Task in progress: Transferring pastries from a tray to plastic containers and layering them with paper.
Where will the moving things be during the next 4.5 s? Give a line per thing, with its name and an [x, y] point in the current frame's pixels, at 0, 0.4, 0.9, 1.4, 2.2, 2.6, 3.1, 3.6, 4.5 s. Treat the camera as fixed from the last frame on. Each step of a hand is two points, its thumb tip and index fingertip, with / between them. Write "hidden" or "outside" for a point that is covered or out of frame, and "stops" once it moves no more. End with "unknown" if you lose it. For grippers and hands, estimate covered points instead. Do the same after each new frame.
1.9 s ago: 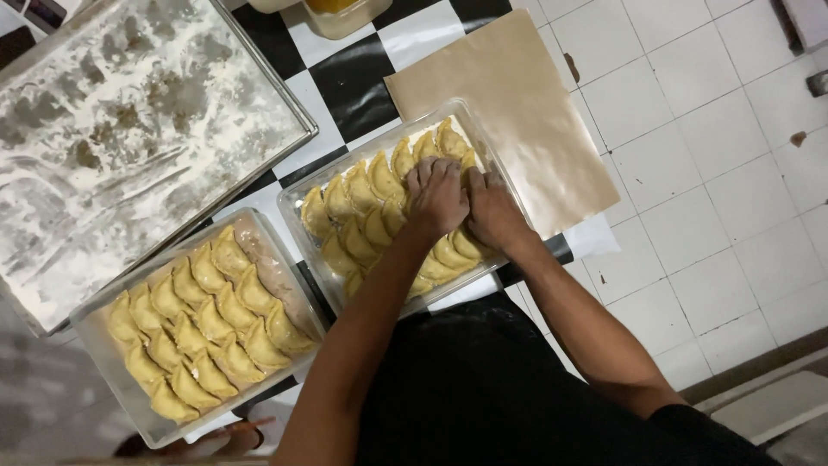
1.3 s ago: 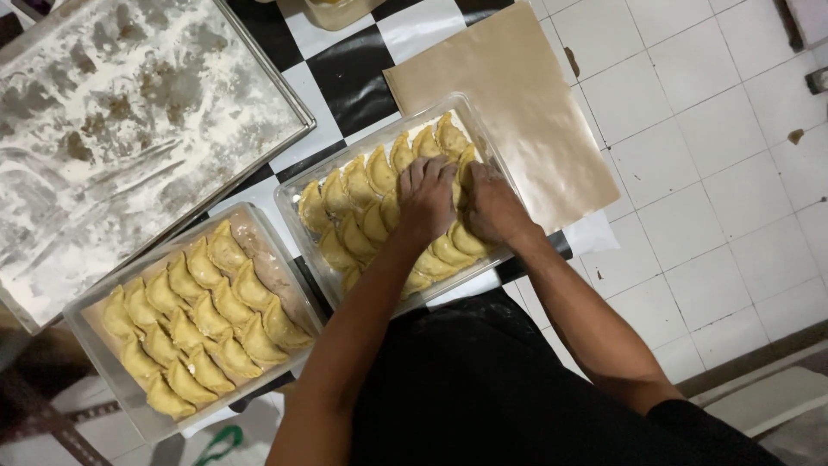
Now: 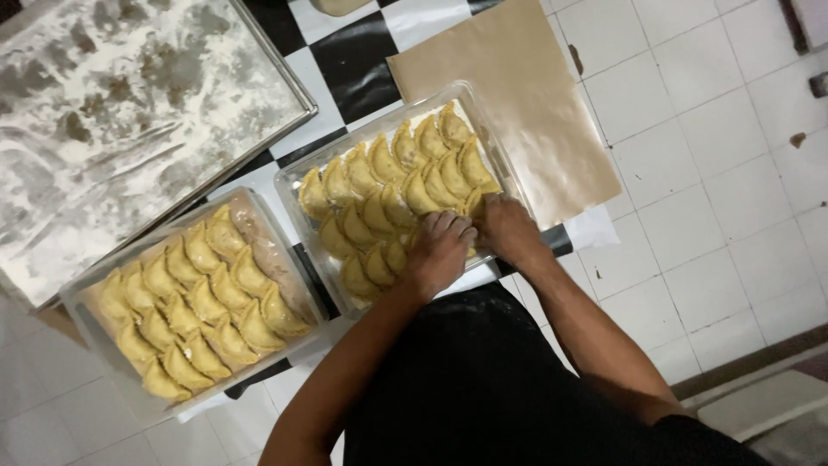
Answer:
yellow crescent pastry: [476, 207] [480, 224] [480, 224] [480, 224] [477, 209] [485, 218] [485, 218] [479, 209] [471, 216]
left hand: [468, 244]/[472, 233] [455, 211]/[458, 198] [456, 214]/[452, 212] [451, 215]/[453, 204] [465, 239]/[466, 227] [448, 196]/[449, 190] [445, 210]/[446, 202] [439, 294]/[421, 307] [427, 292]/[416, 307]
right hand: [482, 239]/[487, 208] [468, 206]/[467, 166] [451, 172]/[449, 150] [455, 178]/[456, 163] [494, 226]/[493, 206] [464, 183]/[462, 160] [451, 180]/[448, 146] [482, 232]/[483, 224] [468, 236]/[462, 225]

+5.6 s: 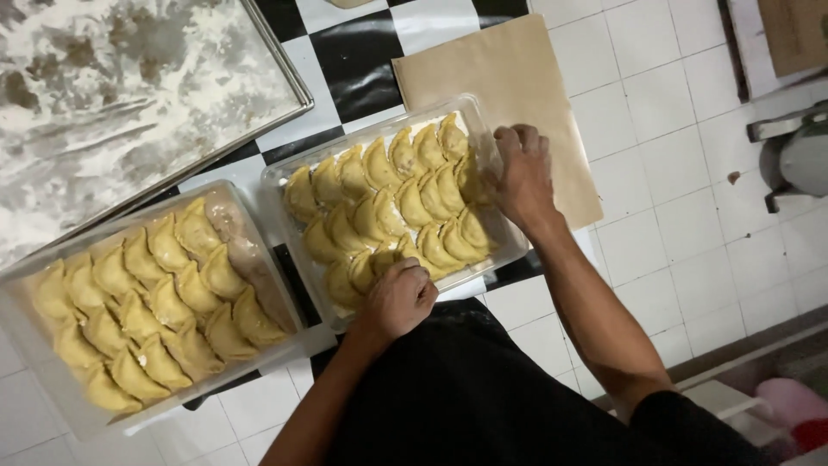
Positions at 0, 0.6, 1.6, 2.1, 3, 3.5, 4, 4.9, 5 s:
left hand: [428, 284]/[409, 299] [466, 270]/[462, 256] [479, 272]/[479, 249] [396, 226]/[398, 217] [393, 244]/[390, 222] [394, 217]/[394, 210] [392, 219]/[391, 210] [399, 226]/[394, 223] [397, 225]/[391, 222]
right hand: [482, 175]/[495, 142] [475, 197]/[484, 180] [476, 198]/[485, 165] [438, 200]/[430, 188] [420, 220]/[419, 209] [411, 212]/[401, 179] [410, 221]/[401, 182] [413, 220]/[398, 199] [413, 218]/[397, 198]

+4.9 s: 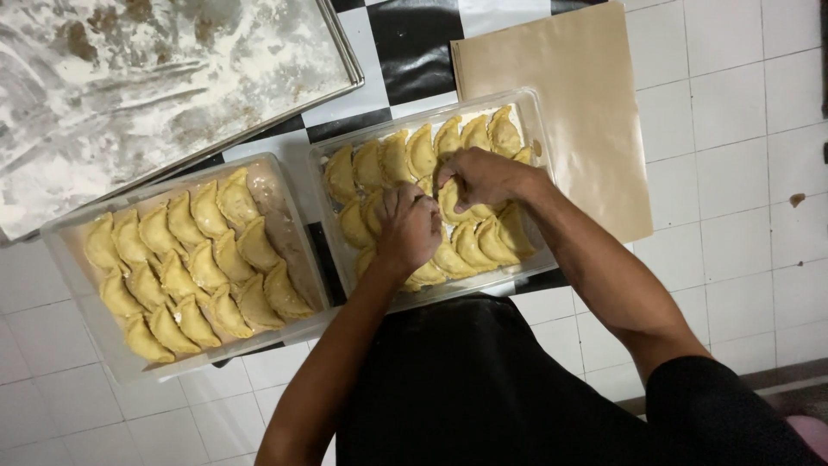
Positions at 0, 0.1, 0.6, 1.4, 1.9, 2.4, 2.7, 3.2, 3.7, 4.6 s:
yellow crescent pastry: [521, 159] [521, 159] [521, 159] [521, 159] [521, 159] hidden hidden hidden hidden [523, 181]
yellow crescent pastry: hidden hidden hidden hidden [473, 179] [489, 191] [497, 185] [479, 189] [477, 192] [497, 183]
left hand: [437, 219]/[432, 215] [436, 219]/[430, 214] [433, 224]/[426, 201] [461, 211]/[461, 197] [457, 213]/[457, 203] [455, 212]/[459, 204] [458, 215]/[466, 198] [465, 211]/[460, 177] [466, 215]/[460, 181] [487, 206]/[483, 162]
right hand: [454, 217]/[441, 193] [454, 215]/[439, 191] [454, 205]/[446, 178] [465, 195]/[478, 172] [465, 202]/[475, 174] [492, 197]/[501, 164] [509, 180]/[516, 146] [477, 182]/[476, 159] [472, 179]/[473, 160] [540, 174]/[534, 156]

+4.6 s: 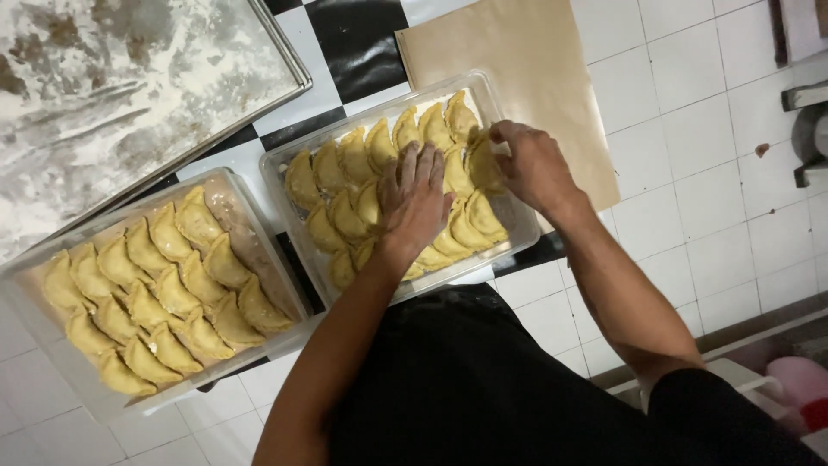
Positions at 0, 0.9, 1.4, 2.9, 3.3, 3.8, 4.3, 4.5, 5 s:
left hand: [452, 194]/[441, 151] [453, 197]/[445, 155] [457, 198]/[446, 158] [457, 246]/[441, 200] [438, 215]/[419, 178] [441, 214]/[429, 173] [464, 233]/[448, 185] [469, 235]/[454, 184] [470, 235]/[457, 185]
right hand: [499, 156]/[491, 138] [475, 179]/[491, 145] [493, 183]/[493, 163] [488, 199]/[489, 182] [519, 156]/[522, 150] [463, 176]/[462, 164] [577, 142]/[596, 143] [597, 138]/[606, 139] [591, 142]/[594, 142]

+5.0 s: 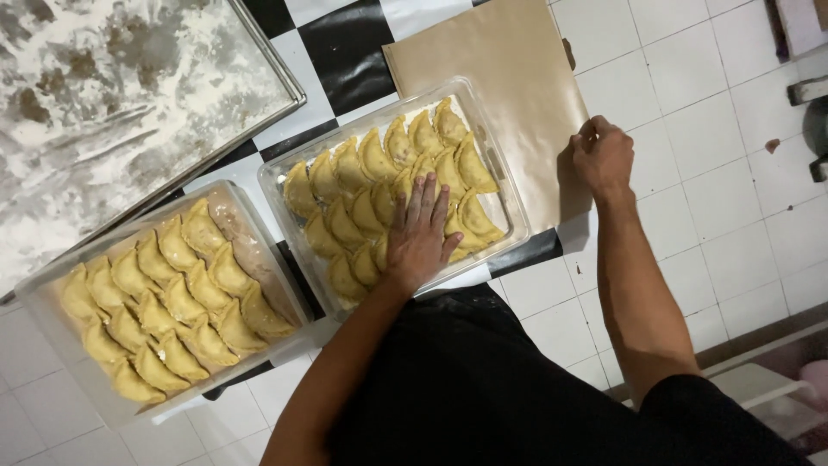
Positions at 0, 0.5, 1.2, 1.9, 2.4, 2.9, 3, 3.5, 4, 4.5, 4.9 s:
brown paper sheet: [507, 104] [505, 105] [510, 104] [510, 104] [531, 106] [591, 102] [626, 102] [539, 104] [552, 123] [574, 110] [581, 111]
left hand: [463, 234]/[448, 186] [496, 272]/[483, 242] [489, 255]/[484, 257] [491, 248]/[483, 258] [484, 252]/[480, 257] [467, 260]/[472, 258] [475, 262]/[473, 257] [560, 142]/[546, 160] [597, 177]/[581, 189] [626, 164]/[602, 181] [629, 155]/[608, 175]
right hand: [580, 139]/[583, 139] [577, 141]/[581, 139] [587, 140]/[588, 125] [584, 137]/[589, 121] [614, 124]/[620, 115] [708, 127]/[720, 113] [753, 134]/[778, 116] [568, 196]/[569, 188] [597, 210]/[603, 167] [625, 199]/[626, 158] [622, 191]/[626, 150]

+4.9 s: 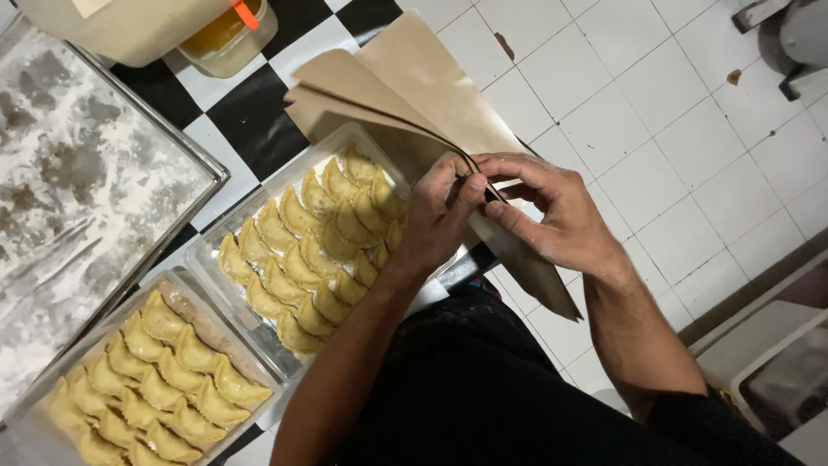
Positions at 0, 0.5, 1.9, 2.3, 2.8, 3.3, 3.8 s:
brown paper sheet: [420, 145] [427, 136] [518, 297] [495, 294] [512, 293] [474, 242] [303, 223]
brown paper sheet: [433, 127] [475, 129] [447, 131] [422, 127] [410, 129] [352, 115] [352, 115]
left hand: [481, 172]/[478, 190] [464, 174]/[455, 193] [465, 245]/[456, 247] [461, 251]/[445, 247] [459, 246]/[453, 245] [339, 202]/[347, 201] [264, 293]/[250, 302]
right hand: [485, 207]/[477, 168] [520, 159]/[510, 148] [522, 113]/[521, 94] [503, 116]/[498, 99] [488, 129]/[487, 114] [571, 150]/[532, 143] [399, 216]/[401, 188]

